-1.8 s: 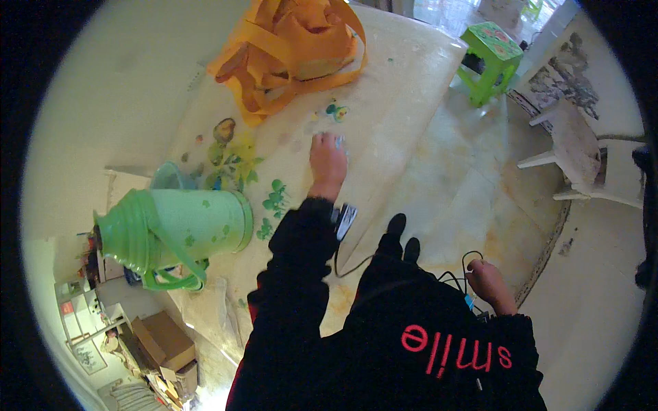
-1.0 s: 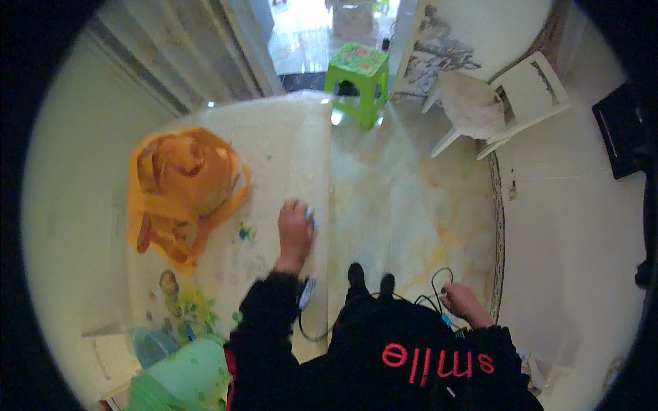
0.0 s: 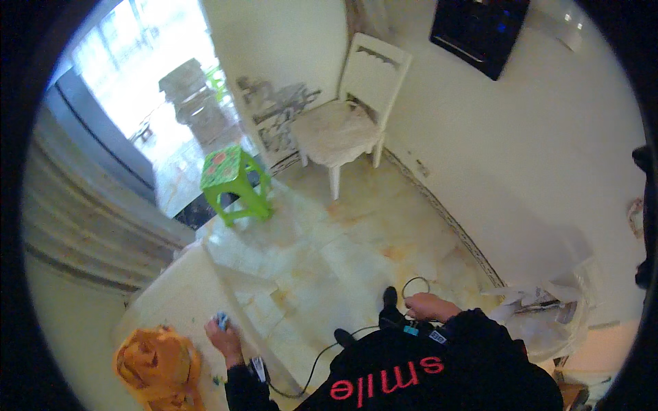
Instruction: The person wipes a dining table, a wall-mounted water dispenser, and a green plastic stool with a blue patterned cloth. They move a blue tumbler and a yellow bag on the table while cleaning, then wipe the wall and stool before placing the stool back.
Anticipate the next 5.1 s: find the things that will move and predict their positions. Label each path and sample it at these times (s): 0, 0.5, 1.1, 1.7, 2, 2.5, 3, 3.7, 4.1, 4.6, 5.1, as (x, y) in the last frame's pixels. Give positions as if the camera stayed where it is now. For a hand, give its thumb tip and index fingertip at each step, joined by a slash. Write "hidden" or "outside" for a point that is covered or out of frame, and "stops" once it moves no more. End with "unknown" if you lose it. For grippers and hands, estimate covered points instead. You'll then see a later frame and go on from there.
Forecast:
blue and white patterned cloth: (222, 322) (371, 243) (414, 190) (529, 122) (571, 89) (596, 84) (598, 75) (590, 73) (579, 72) (588, 73) (612, 93)
left hand: (227, 323)/(221, 319) (369, 244)/(371, 243) (411, 191)/(413, 192) (370, 199)/(368, 203) (387, 191)/(383, 195) (443, 151)/(440, 148) (554, 76)/(556, 57) unknown
right hand: (408, 314)/(410, 309) (386, 249)/(378, 232) (421, 196)/(414, 186) (532, 128)/(536, 119) (571, 99)/(574, 91) (593, 95)/(594, 86) (596, 84)/(596, 78) (592, 79)/(591, 73) (583, 76)/(584, 74) (591, 82)/(591, 77) (609, 102)/(611, 98)

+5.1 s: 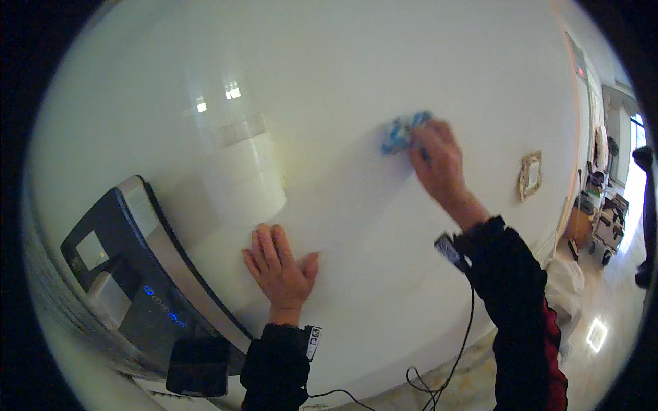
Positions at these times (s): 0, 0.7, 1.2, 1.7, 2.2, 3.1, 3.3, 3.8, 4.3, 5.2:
blue and white patterned cloth: (405, 134) (408, 203) (456, 179) (392, 147) (320, 179) (230, 231) (223, 243) (248, 280) (202, 265) (177, 341)
left hand: (314, 252)/(275, 228) (311, 253)/(272, 228) (307, 254)/(270, 229) (314, 247)/(281, 219) (308, 270)/(289, 240) (294, 357)/(280, 345) (284, 392)/(272, 383) outside outside outside
right hand: (413, 159)/(412, 149) (422, 205)/(422, 201) (460, 189)/(463, 182) (400, 174)/(396, 164) (322, 199)/(321, 192) (248, 234)/(238, 228) (239, 250)/(228, 244) (257, 279)/(249, 275) (213, 274)/(205, 269) (188, 343)/(177, 341)

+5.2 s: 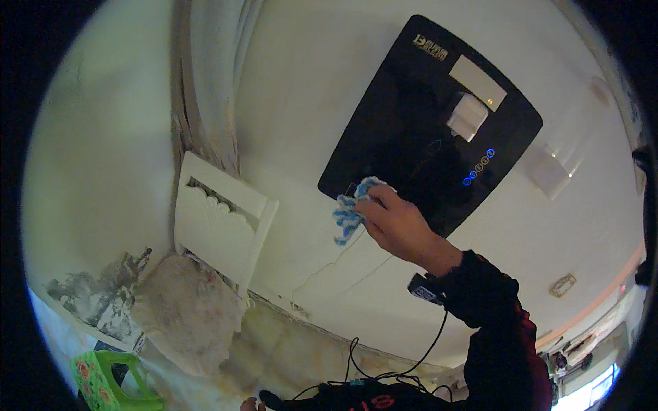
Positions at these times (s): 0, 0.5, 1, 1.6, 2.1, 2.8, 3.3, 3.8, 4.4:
blue and white patterned cloth: (355, 207) (427, 237) (490, 227) (461, 289) (494, 401) hidden hidden hidden hidden
left hand: (264, 403)/(256, 397) (269, 399)/(261, 394) (260, 382)/(252, 377) (265, 387)/(261, 382) (278, 377)/(269, 380) (277, 358)/(272, 362) (251, 378)/(249, 375) (249, 380)/(248, 377) (265, 364)/(263, 367)
right hand: (369, 220)/(361, 208) (436, 250)/(432, 239) (494, 235)/(496, 225) (464, 296)/(467, 289) outside unknown

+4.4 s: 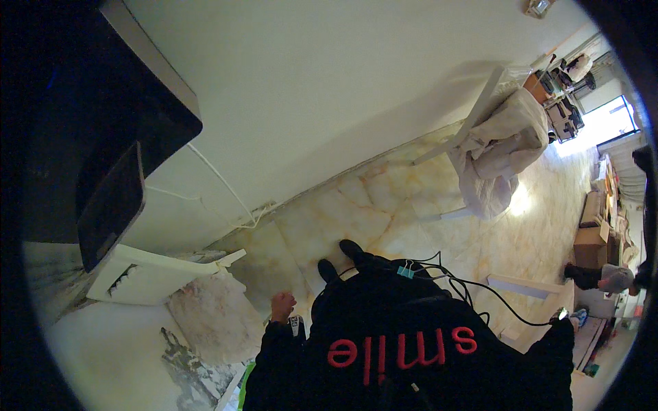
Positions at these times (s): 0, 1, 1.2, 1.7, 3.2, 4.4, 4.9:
blue and white patterned cloth: (579, 316) (542, 273) (541, 279) (529, 267) outside hidden hidden
left hand: (290, 294)/(291, 298) (293, 307)/(290, 311) (290, 303)/(291, 308) (293, 307)/(288, 306) (298, 215)/(293, 217) (298, 309)/(303, 311) (324, 326)/(328, 330)
right hand: (579, 291)/(576, 291) (542, 275)/(538, 274) (543, 279)/(538, 279) (527, 268)/(525, 272) outside unknown

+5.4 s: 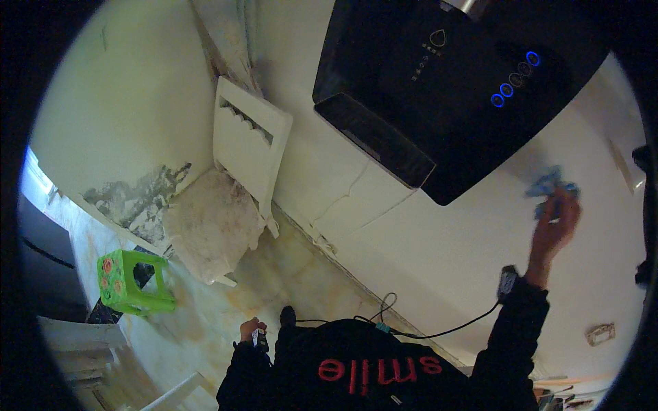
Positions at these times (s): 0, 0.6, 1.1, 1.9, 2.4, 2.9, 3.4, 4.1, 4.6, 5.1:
blue and white patterned cloth: (550, 188) (513, 134) (496, 137) (337, 229) (310, 36) (319, 4) outside (282, 90) (263, 105) (246, 110)
left hand: (259, 319)/(258, 326) (240, 317)/(237, 321) (246, 312)/(242, 311) (332, 244)/(343, 218) (307, 47)/(304, 28) (316, 18)/(313, 3) (296, 0)/outside (276, 90)/(278, 84) (258, 106)/(260, 99) (245, 112)/(245, 107)
right hand: (552, 206)/(555, 195) (516, 161)/(520, 147) (501, 161)/(502, 143) (346, 241)/(343, 224) (346, 270)/(344, 259) (323, 275)/(326, 265) (316, 268)/(320, 261) (306, 267)/(311, 261) (305, 278)/(310, 272) (310, 307)/(316, 303)

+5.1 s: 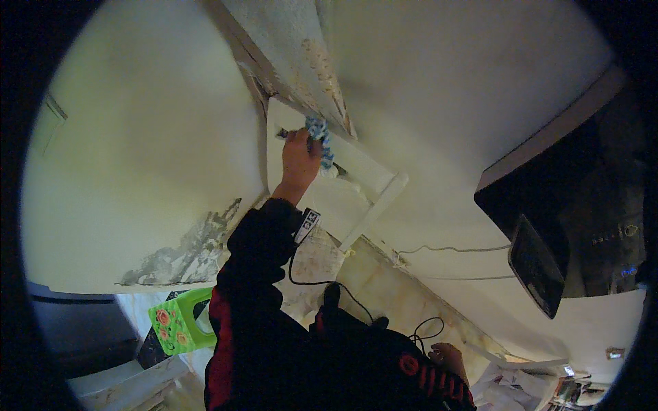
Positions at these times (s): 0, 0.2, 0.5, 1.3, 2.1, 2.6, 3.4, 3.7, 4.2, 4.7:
blue and white patterned cloth: (320, 138) (334, 132) (288, 100) (359, 315) (212, 353) (74, 281) (91, 155) (158, 66) (128, 145) (42, 157)
left hand: (321, 142)/(317, 134) (326, 128)/(323, 114) (286, 98)/(282, 85) (357, 316)/(352, 311) (210, 374)/(209, 362) (80, 321)/(71, 314) (51, 278)/(50, 273) (53, 281)/(51, 274) (55, 280)/(58, 275) (50, 272)/(52, 270)
right hand: (429, 353)/(432, 346) (427, 351)/(431, 346) (423, 354)/(427, 348) (375, 339)/(370, 313) (222, 356)/(210, 346) (85, 286)/(69, 277) (96, 167)/(88, 157) (162, 79)/(167, 74) (136, 156)/(134, 148) (46, 164)/(40, 149)

